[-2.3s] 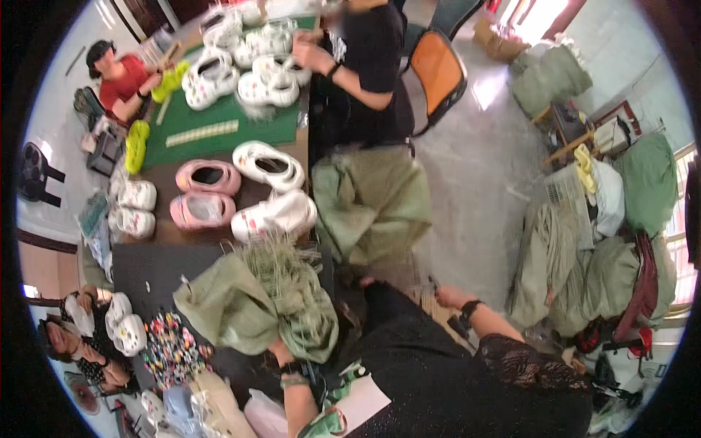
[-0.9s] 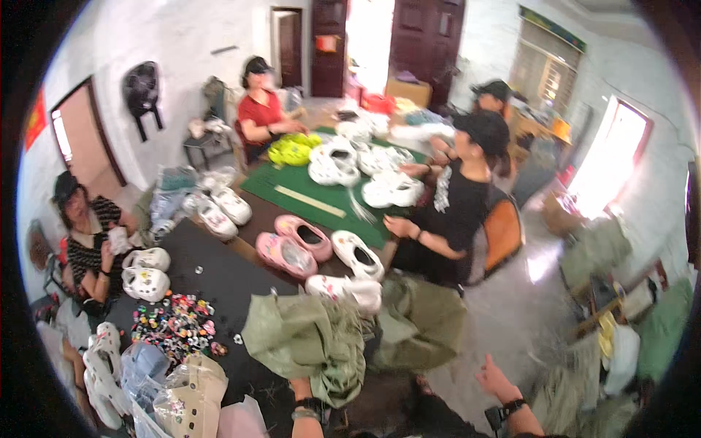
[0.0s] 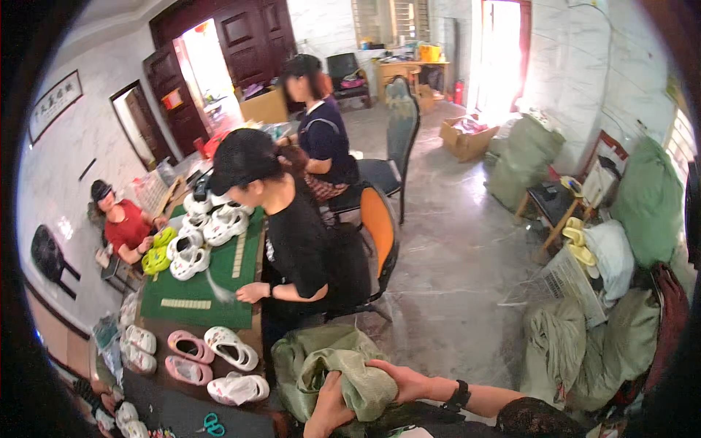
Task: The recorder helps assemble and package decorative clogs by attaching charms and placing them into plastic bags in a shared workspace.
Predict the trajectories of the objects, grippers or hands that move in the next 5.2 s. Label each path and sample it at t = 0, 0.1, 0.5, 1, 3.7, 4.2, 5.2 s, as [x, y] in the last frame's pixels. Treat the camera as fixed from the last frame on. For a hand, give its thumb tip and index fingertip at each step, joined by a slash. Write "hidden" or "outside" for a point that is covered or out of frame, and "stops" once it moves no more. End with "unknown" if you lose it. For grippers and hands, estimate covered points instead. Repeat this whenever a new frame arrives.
crumpled green woven sack: [348, 378] [386, 368] [545, 356] [560, 351] hidden hidden hidden
left hand: [368, 399]/[359, 371] [377, 402]/[370, 370] [370, 401]/[364, 386] [414, 322]/[404, 314] [525, 272]/[527, 278] [516, 300]/[517, 302] unknown
right hand: [382, 402]/[366, 363] [404, 384]/[402, 351] [530, 396]/[557, 383] [566, 372]/[580, 372] [408, 189]/[401, 191] [406, 258]/[404, 259] [351, 368]/[346, 363]

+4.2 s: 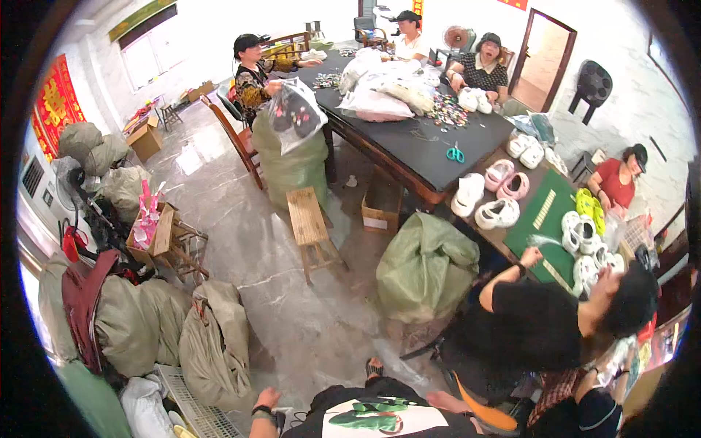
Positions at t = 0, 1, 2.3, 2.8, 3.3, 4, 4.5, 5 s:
bagged pair of black clogs: [294, 113] [294, 105] [258, 147] [290, 201] [216, 310] [191, 340] stops
left hand: [278, 396]/[275, 396] [275, 129]/[265, 121] [265, 148]/[265, 149] [265, 188]/[263, 193] [185, 327]/[190, 329] [291, 310]/[289, 311] [308, 243]/[306, 247] [327, 236]/[324, 239]
right hand: [423, 401]/[424, 400] [413, 272]/[417, 277] [385, 163]/[381, 143] [383, 164]/[378, 143] [364, 203]/[359, 200] [404, 218]/[408, 217] [406, 180]/[414, 158] [407, 180]/[414, 160]

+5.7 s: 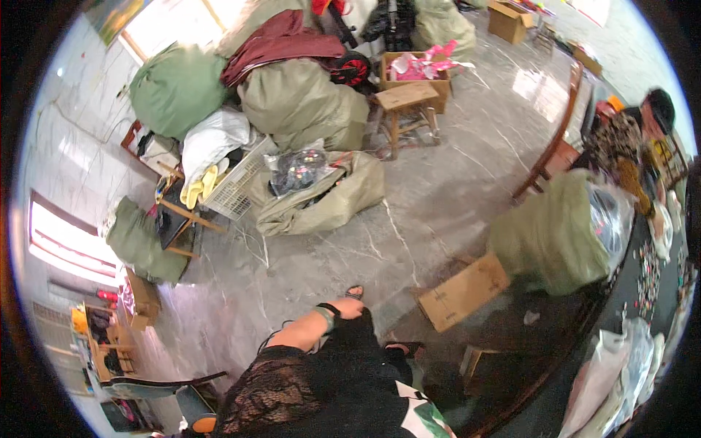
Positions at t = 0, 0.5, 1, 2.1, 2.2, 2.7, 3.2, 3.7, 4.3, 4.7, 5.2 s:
bagged pair of black clogs: [298, 171] [298, 171] [300, 167] [336, 201] [337, 199] [298, 163] [291, 178] hidden hidden hidden hidden
beige woven sack with red string: [323, 199] [323, 199] [323, 199] [310, 191] [314, 193] [292, 152] [291, 140] [295, 152] [313, 179] [312, 189] [353, 201]
left hand: [361, 314]/[359, 313] [259, 210]/[259, 214] [275, 183]/[278, 185] [290, 204]/[293, 199] [290, 205]/[293, 201] [256, 144]/[261, 143] [256, 136]/[264, 133] [223, 101]/[227, 98] [291, 113]/[295, 109] [304, 131]/[306, 122] [366, 218]/[375, 211]
right hand: [482, 433]/outside [443, 339]/[471, 344] [386, 286]/[395, 278] [337, 205]/[341, 197] [335, 204]/[339, 196] [292, 169]/[291, 163] [270, 198]/[275, 192] [284, 206]/[297, 203] [305, 325]/[309, 327] [328, 375]/[331, 373] [299, 366]/[299, 362]

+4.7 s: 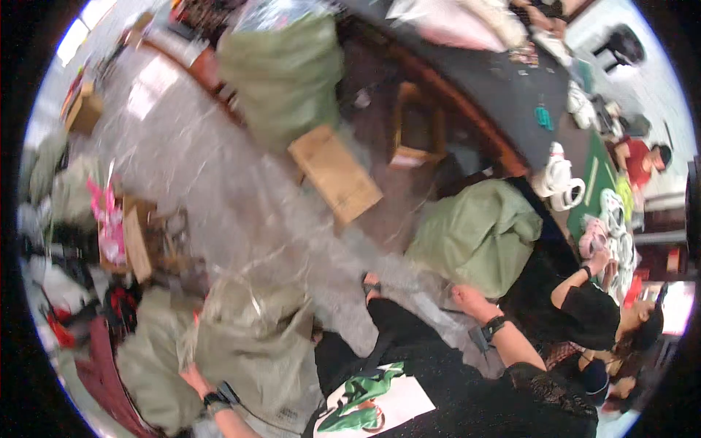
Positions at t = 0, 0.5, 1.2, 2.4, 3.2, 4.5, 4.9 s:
beige woven sack with red string: [254, 348] [257, 305] hidden hidden hidden hidden hidden
cream clog with star and pink charms: hidden [491, 21] [491, 21] [489, 20] [505, 70] [511, 94] [536, 98]
cream clog with rainbow and yellow charms: hidden hidden [499, 15] [504, 18] [529, 57] [527, 77] [546, 80]
clear plastic bag: hidden [490, 18] [490, 18] [492, 20] [517, 70] [521, 89] [517, 83]
left hand: [194, 362]/[184, 360] [275, 289]/[265, 278] [389, 132]/[385, 124] [447, 38]/[476, 37] [447, 31]/[460, 17] [496, 58]/[499, 74] [503, 49]/[501, 53]
right hand: [457, 296]/[454, 294] [452, 326]/[448, 327] [529, 142]/[530, 135] [513, 27]/[512, 36] [507, 89]/[510, 86] [535, 106]/[535, 98] [561, 117]/[557, 110]

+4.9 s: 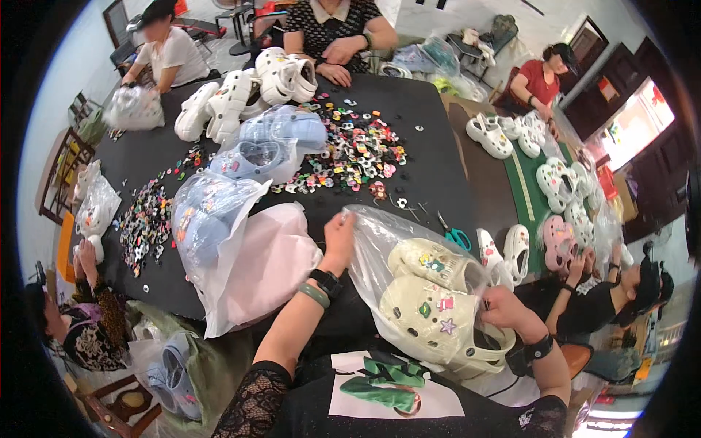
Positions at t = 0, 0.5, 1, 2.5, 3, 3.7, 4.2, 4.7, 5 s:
cream clog with star and pink charms: [440, 326] [452, 328] [366, 268] [384, 271] stops
cream clog with rainbow and yellow charms: [438, 268] [467, 274] [409, 231] stops
clear plastic bag: [400, 257] [312, 212] [274, 230] [435, 321] [347, 332] [323, 281] [326, 279] [359, 288] [360, 294]
teal-handled scissors: [453, 234] [453, 234] [453, 234] [453, 234] [453, 234] [448, 244] [478, 290] [448, 296] [435, 284]
left hand: [353, 215]/[356, 222] [244, 171]/[249, 166] [186, 261]/[186, 253] [384, 322]/[371, 288] [373, 340]/[373, 324] [402, 271]/[395, 251] [400, 256]/[383, 245] [403, 253]/[402, 253] [402, 264]/[403, 264]
right hand: [477, 315]/[469, 302] [479, 319]/[477, 308] [391, 268]/[392, 265] [459, 320]/[462, 310] [448, 271]/[444, 269] [448, 251]/[456, 248] [474, 303]/[463, 294] [473, 292]/[433, 314] [458, 271]/[419, 303]

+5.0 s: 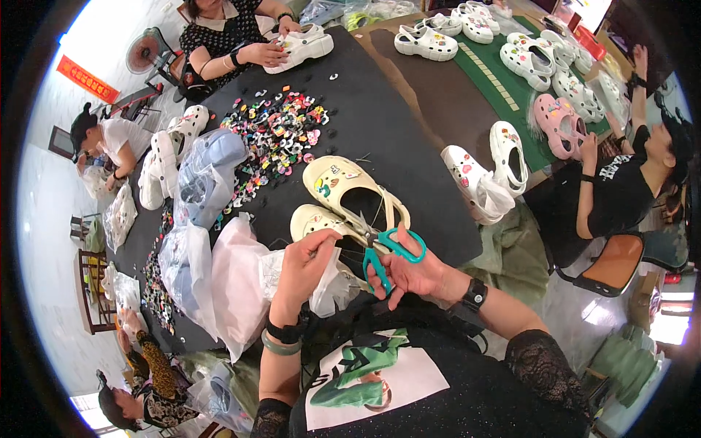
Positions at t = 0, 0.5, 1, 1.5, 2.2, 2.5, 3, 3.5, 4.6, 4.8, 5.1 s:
cream clog with star and pink charms: [334, 241] [334, 241] [334, 241] [334, 241] [334, 241] [329, 240] [313, 235] [321, 236] [307, 243] stops
clear plastic bag: [312, 283] [295, 370] [362, 351] [333, 347] [392, 275] [364, 279] [323, 260] [316, 270] stops
teal-handled scissors: [382, 247] [440, 232] [455, 207] [437, 183] [403, 187] stops
thin plastic tag ties: [348, 241] [323, 325] [343, 317] hidden hidden hidden hidden hidden hidden hidden hidden
left hand: [329, 242]/[335, 240] [306, 342]/[311, 346] [349, 321]/[349, 320] [364, 318]/[361, 313] [339, 281]/[323, 255] [369, 263]/[314, 243] [334, 251]/[307, 223] [346, 246]/[316, 223] [306, 293]/[306, 275] [317, 278]/[320, 264] [334, 215]/[353, 211]
right hand: [405, 222]/[373, 273] [450, 236]/[440, 252] [458, 206]/[461, 220] [436, 191]/[441, 180] [395, 277]/[380, 253] [383, 268]/[378, 258] [336, 257]/[337, 251] [326, 229]/[305, 210] [352, 154]/[351, 153] [336, 155]/[331, 150] [342, 156]/[341, 150]

